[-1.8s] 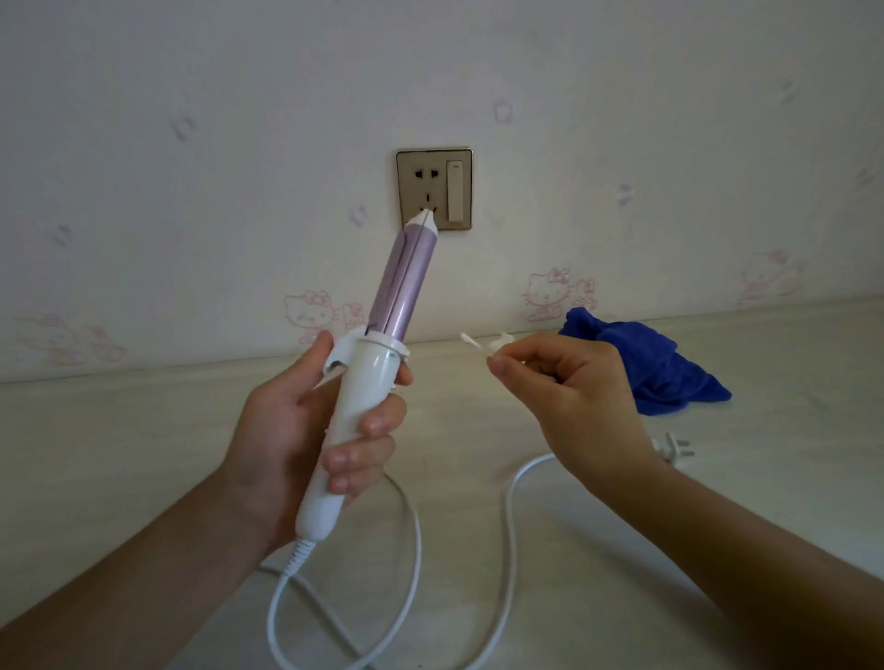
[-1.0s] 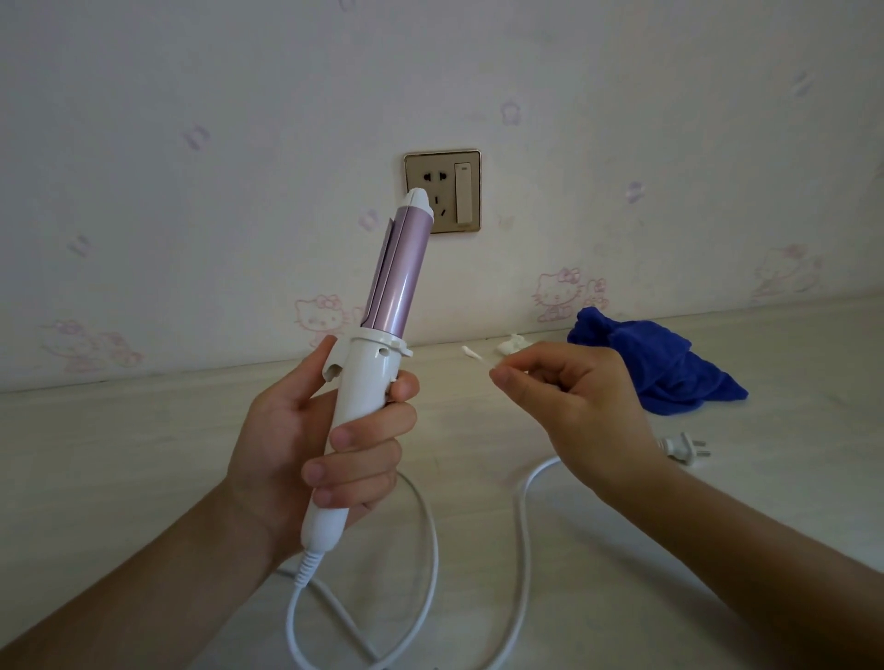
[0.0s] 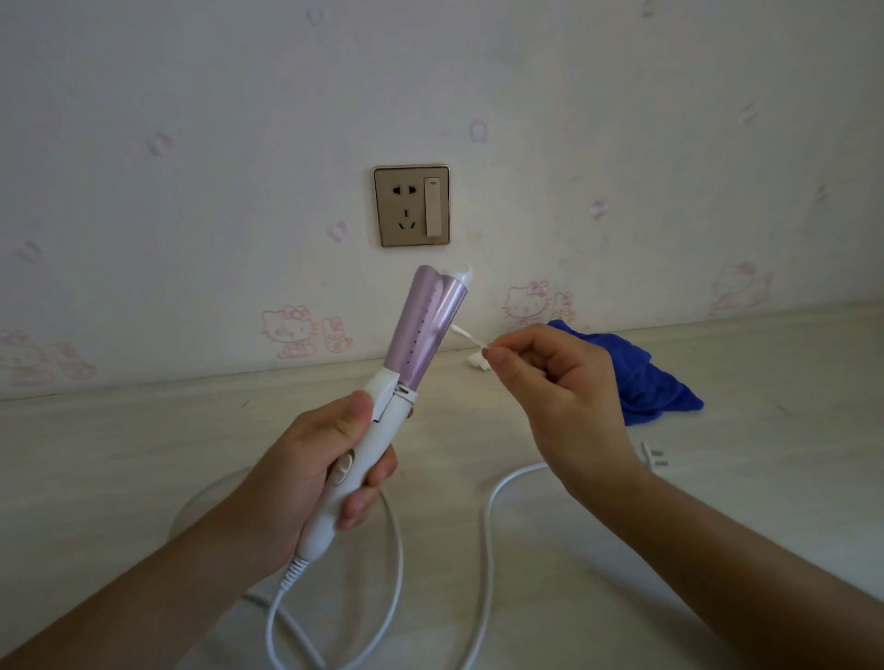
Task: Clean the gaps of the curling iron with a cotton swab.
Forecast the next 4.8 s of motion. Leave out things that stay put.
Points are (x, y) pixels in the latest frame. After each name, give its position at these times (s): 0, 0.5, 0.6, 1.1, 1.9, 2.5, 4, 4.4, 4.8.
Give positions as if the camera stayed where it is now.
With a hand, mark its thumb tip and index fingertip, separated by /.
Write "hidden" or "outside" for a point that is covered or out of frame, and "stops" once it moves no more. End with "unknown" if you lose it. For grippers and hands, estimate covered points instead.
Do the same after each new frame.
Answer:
white and purple curling iron with cord: (389, 402) (398, 408) (402, 411) (400, 419) (400, 411) stops
cotton swab: (478, 343) (471, 364) (481, 350) (473, 363) (454, 376) (440, 385) hidden hidden (471, 354)
left hand: (366, 398)/(414, 424) (387, 408)/(396, 444) (384, 413)/(400, 447) (378, 406)/(411, 447) (397, 419)/(407, 446) (404, 429)/(410, 413) (388, 416)/(402, 437) (388, 410)/(404, 433) (382, 411)/(392, 449)
right hand: (491, 350)/(485, 360) (480, 365)/(474, 379) (492, 355)/(485, 368) (483, 363)/(478, 380) (462, 383)/(455, 402) (453, 388)/(440, 399) (488, 354)/(477, 341) (490, 351)/(478, 335) (483, 355)/(471, 340)

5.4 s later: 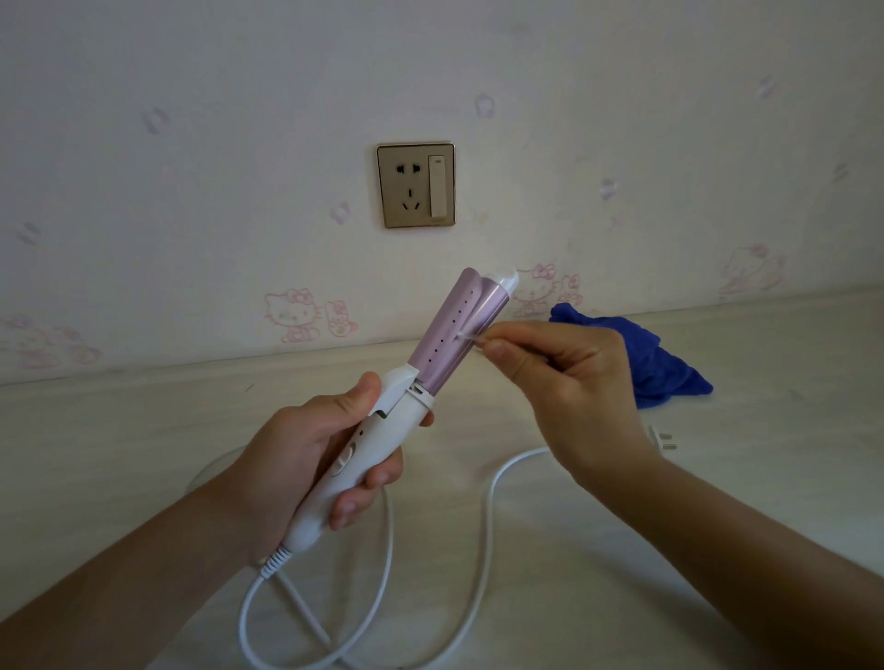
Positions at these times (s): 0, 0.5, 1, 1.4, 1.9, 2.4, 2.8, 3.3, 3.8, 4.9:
white and purple curling iron with cord: (405, 401) (395, 399) (408, 397) (414, 389) (407, 391) (406, 393) (403, 399) (407, 399) (398, 394) (379, 394)
cotton swab: (475, 340) (449, 366) (455, 385) (459, 380) (453, 381) (473, 366) (498, 327) (492, 333) (486, 339) (508, 311)
left hand: (372, 379)/(433, 428) (365, 378)/(426, 429) (385, 393)/(400, 441) (390, 389)/(402, 435) (382, 390)/(399, 438) (391, 390)/(401, 435) (375, 382)/(425, 431) (398, 405)/(416, 414) (405, 414)/(406, 399) (357, 385)/(371, 435)
right hand: (493, 337)/(477, 319) (468, 362)/(449, 346) (460, 385)/(458, 415) (463, 376)/(448, 386) (461, 374)/(448, 390) (474, 360)/(470, 389) (500, 334)/(504, 373) (494, 342)/(489, 365) (489, 344)/(492, 380) (516, 329)/(521, 365)

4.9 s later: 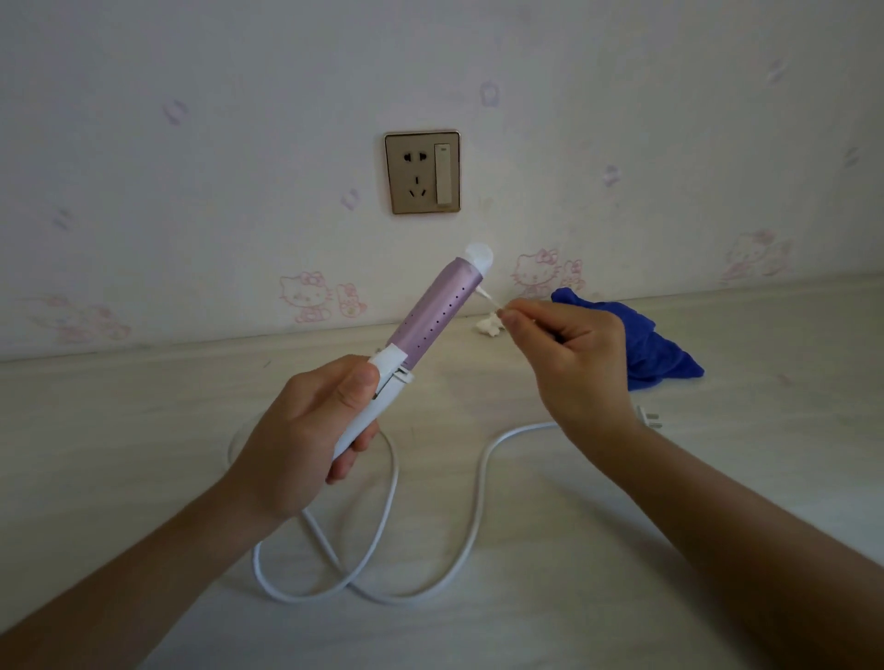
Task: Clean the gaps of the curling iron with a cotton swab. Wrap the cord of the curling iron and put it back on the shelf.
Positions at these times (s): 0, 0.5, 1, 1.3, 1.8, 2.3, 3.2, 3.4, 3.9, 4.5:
white and purple curling iron with cord: (385, 373) (363, 439) (379, 451) (434, 371) (386, 332) (345, 395) (350, 317) (337, 367) (284, 280) (260, 374)
cotton swab: (496, 304) (600, 475) (682, 567) stops
left hand: (366, 365)/(378, 408) (366, 450)/(368, 448) (390, 480)/(386, 455) (410, 428)/(448, 366) (357, 378)/(391, 291) (308, 442)/(334, 402) (329, 358)/(337, 329) (291, 396)/(322, 367) (239, 340)/(267, 305) (186, 400)/(234, 369)
right hand: (513, 314)/(517, 348) (619, 476)/(584, 456) (621, 521)/(589, 460) (388, 549)/(375, 503) (323, 510)/(363, 532) (452, 305)/(464, 326) (358, 357)/(370, 388) (412, 308)/(419, 321) (369, 381)/(392, 410) (397, 282)/(390, 298)

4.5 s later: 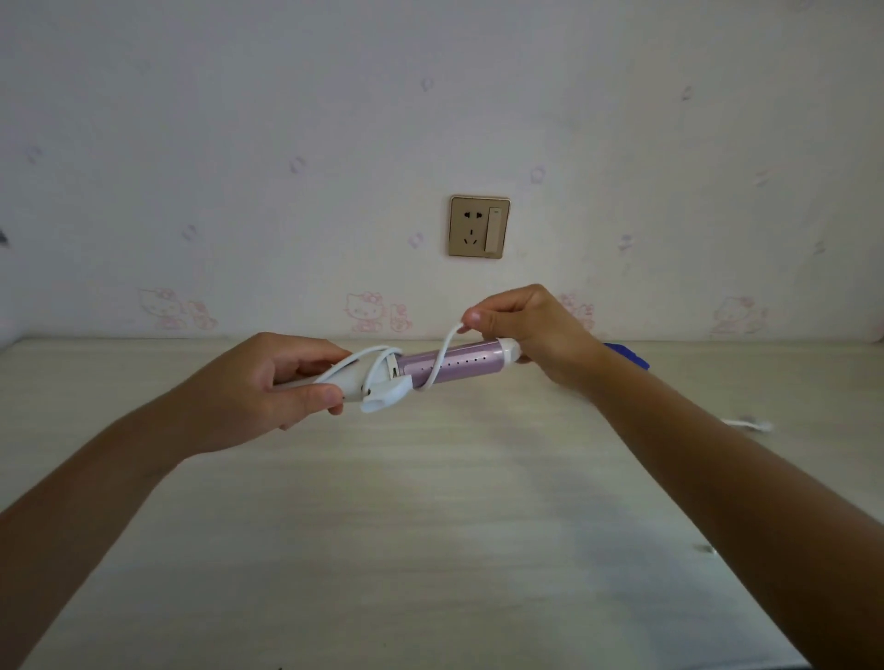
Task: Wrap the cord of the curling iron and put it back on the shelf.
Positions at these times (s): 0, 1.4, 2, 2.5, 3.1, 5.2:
white and purple curling iron with cord: (383, 377) (363, 337) (356, 318) (369, 405) (410, 443) (583, 559)
left hand: (334, 389)/(368, 372) (330, 359)/(341, 374) (313, 344)/(326, 370) (321, 408)/(335, 439) (368, 436)/(377, 473) (383, 669)/(328, 573)
right hand: (465, 320)/(462, 332) (422, 369)/(430, 390) (404, 383)/(423, 402) (459, 362)/(468, 388) (462, 398)/(459, 408) (556, 579)/(570, 528)

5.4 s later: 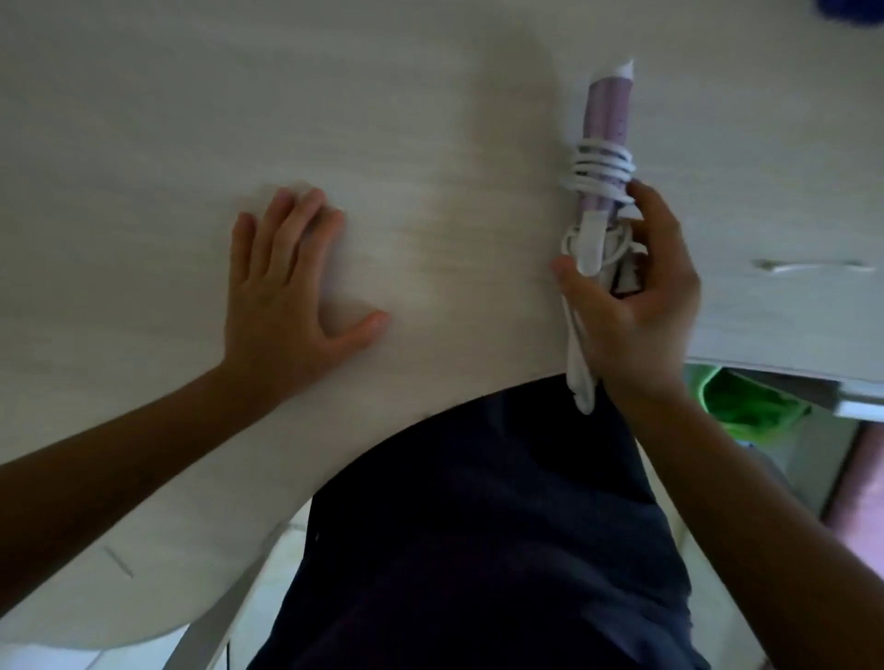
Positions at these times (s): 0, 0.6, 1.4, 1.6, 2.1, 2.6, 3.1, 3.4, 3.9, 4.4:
white and purple curling iron with cord: (594, 242) (841, 507) outside outside outside outside outside outside outside outside
left hand: (381, 307)/(326, 215) (529, 384)/(499, 306) unknown
right hand: (561, 259)/(624, 186) (805, 512)/(882, 431) outside outside outside outside outside outside outside outside

